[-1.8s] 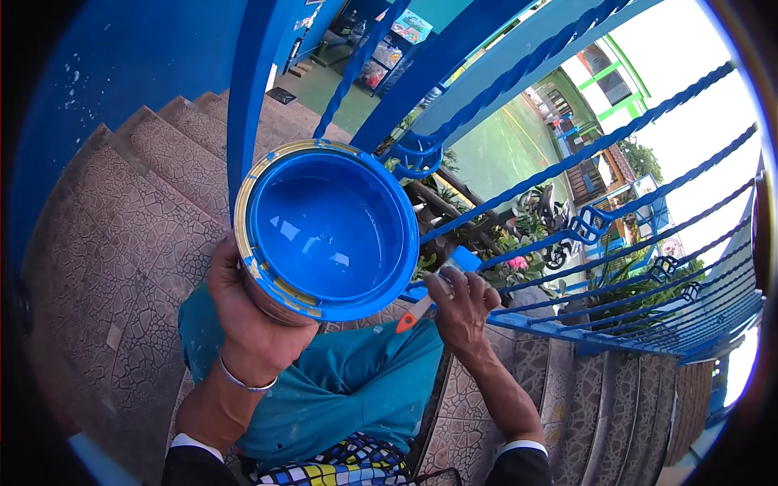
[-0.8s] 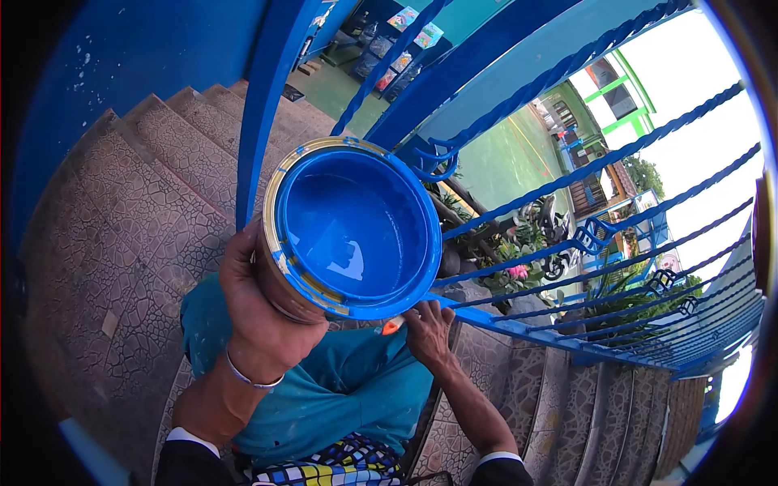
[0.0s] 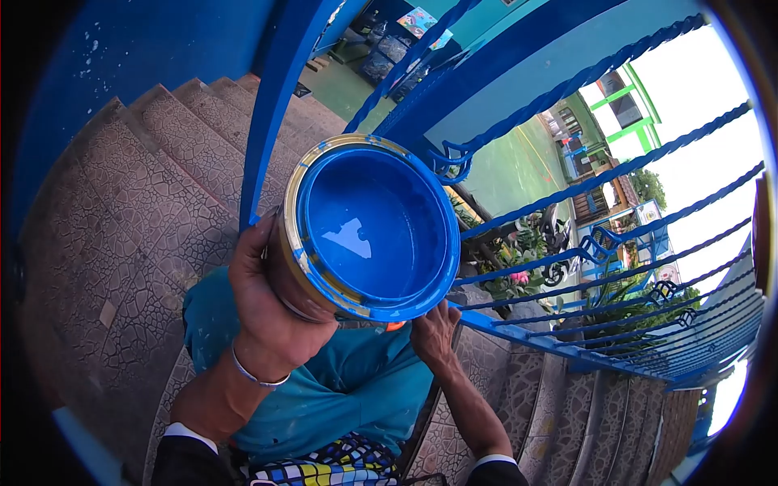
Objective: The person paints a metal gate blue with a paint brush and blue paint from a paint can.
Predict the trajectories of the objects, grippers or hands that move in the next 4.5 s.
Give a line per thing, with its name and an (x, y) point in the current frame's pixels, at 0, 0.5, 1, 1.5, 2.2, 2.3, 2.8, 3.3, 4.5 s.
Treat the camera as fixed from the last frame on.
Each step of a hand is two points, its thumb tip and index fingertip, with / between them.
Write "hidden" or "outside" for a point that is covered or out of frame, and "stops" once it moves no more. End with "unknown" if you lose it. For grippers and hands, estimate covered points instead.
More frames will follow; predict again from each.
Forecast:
open can of blue paint: (363, 232) (369, 233) (368, 235) (366, 238) (371, 239) (372, 238) (372, 239) (369, 238) (341, 231)
paint brush with orange-tipped handle: (401, 323) (420, 311) (443, 297) (468, 279) (470, 308) (513, 299) (484, 265) (482, 271) (435, 285)
left hand: (261, 219)/(314, 198) (267, 216)/(319, 198) (266, 218)/(317, 199) (276, 219)/(328, 203) (271, 219)/(325, 202) (273, 219)/(329, 201) (278, 220)/(333, 202) (278, 219)/(331, 202) (268, 215)/(362, 217)
right hand: (417, 317)/(407, 303) (440, 298)/(436, 282) (409, 300)/(406, 288) (474, 288)/(467, 269) (473, 310)/(467, 293) (511, 294)/(513, 278) (492, 273)/(491, 256) (487, 276)/(489, 266) (441, 291)/(444, 286)

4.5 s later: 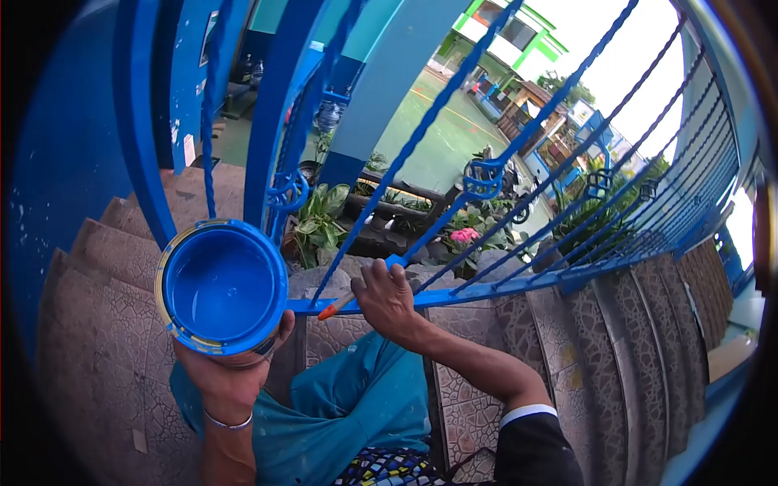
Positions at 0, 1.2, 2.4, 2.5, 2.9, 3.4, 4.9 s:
open can of blue paint: (224, 292) (220, 297) (234, 294) (234, 293) (238, 294) (249, 312) (238, 292)
paint brush with orange-tipped handle: (356, 290) (420, 308) (439, 295) (455, 298) (411, 316) (430, 319) (422, 309)
left hand: (169, 304)/(235, 272) (206, 298)/(248, 267) (228, 295)/(260, 265) (228, 296)/(262, 267) (233, 294)/(266, 266) (258, 303)/(282, 272) (232, 279)/(270, 258)
right hand: (364, 294)/(365, 287) (419, 301)/(419, 293) (443, 293)/(439, 279) (458, 297)/(455, 281) (410, 309)/(409, 303) (422, 310)/(426, 301) (422, 313)/(423, 298)

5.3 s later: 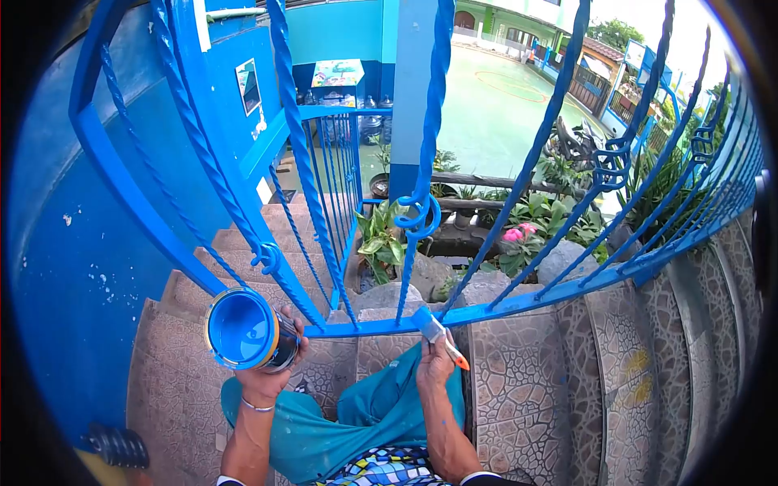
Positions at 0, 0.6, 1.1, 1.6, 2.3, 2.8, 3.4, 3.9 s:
open can of blue paint: (250, 332) (275, 326) (326, 343) (331, 348) (293, 342) (237, 326) stops
paint brush with orange-tipped handle: (440, 337) (442, 328) (311, 317) (318, 307) (465, 330) (442, 321) (452, 308) (448, 314)
left hand: (238, 324)/(272, 306) (255, 316)/(297, 307) (294, 332)/(330, 317) (294, 335)/(321, 323) (284, 328)/(322, 315) (237, 321)/(268, 299) stops
right hand: (443, 335)/(445, 327) (449, 345)/(458, 312) (300, 340)/(298, 315) (305, 330)/(305, 305) (472, 333)/(469, 320) (438, 316)/(442, 309) (439, 314)/(454, 299) (437, 310)/(445, 299)

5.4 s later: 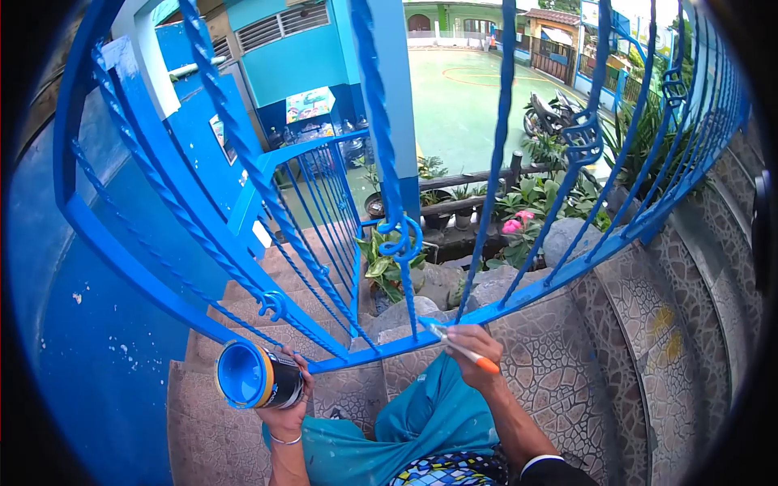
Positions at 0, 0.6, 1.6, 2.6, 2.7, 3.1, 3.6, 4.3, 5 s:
open can of blue paint: (258, 375) (270, 381) (319, 393) (313, 391) (313, 393) (319, 396) (325, 387) (384, 361) (379, 367)
paint brush with orange-tipped handle: (457, 345) (484, 286) (454, 336) (451, 333) (445, 335) (469, 324) (477, 330) (385, 354) (365, 345)
left hand: (248, 371)/(275, 348) (265, 375)/(291, 351) (320, 383)/(341, 355) (297, 393)/(322, 369) (296, 392)/(320, 369) (301, 384)/(340, 367) (308, 374)/(343, 361) (341, 350)/(377, 335) (333, 358)/(368, 341)
right hand: (446, 350)/(448, 338) (463, 285)/(477, 266) (446, 336)/(450, 327) (438, 332)/(443, 325) (432, 336)/(436, 328) (465, 326)/(467, 314) (479, 330)/(477, 315) (367, 372)/(367, 341) (348, 362)/(348, 338)

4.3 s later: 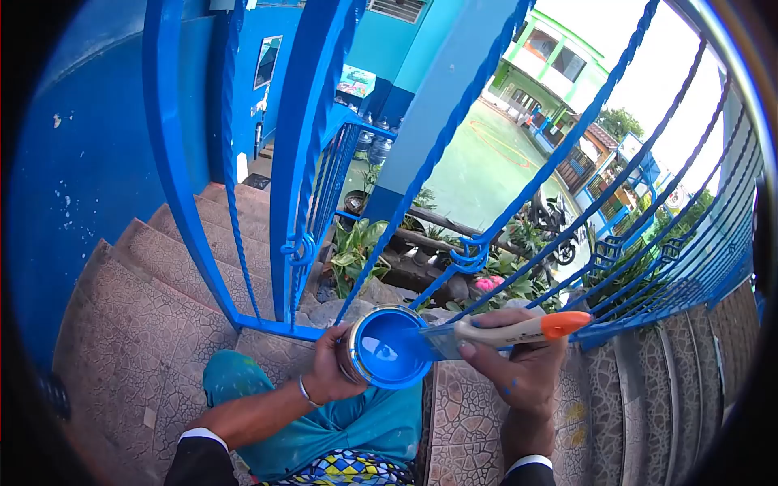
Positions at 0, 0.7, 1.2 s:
paint brush with orange-tipped handle: (489, 335) (435, 327) (468, 320)
left hand: (348, 323)/(387, 323) (333, 327)/(373, 325) (331, 327)/(372, 326)
right hand: (460, 348)/(474, 323) (409, 337)/(416, 316) (452, 320)/(463, 307)

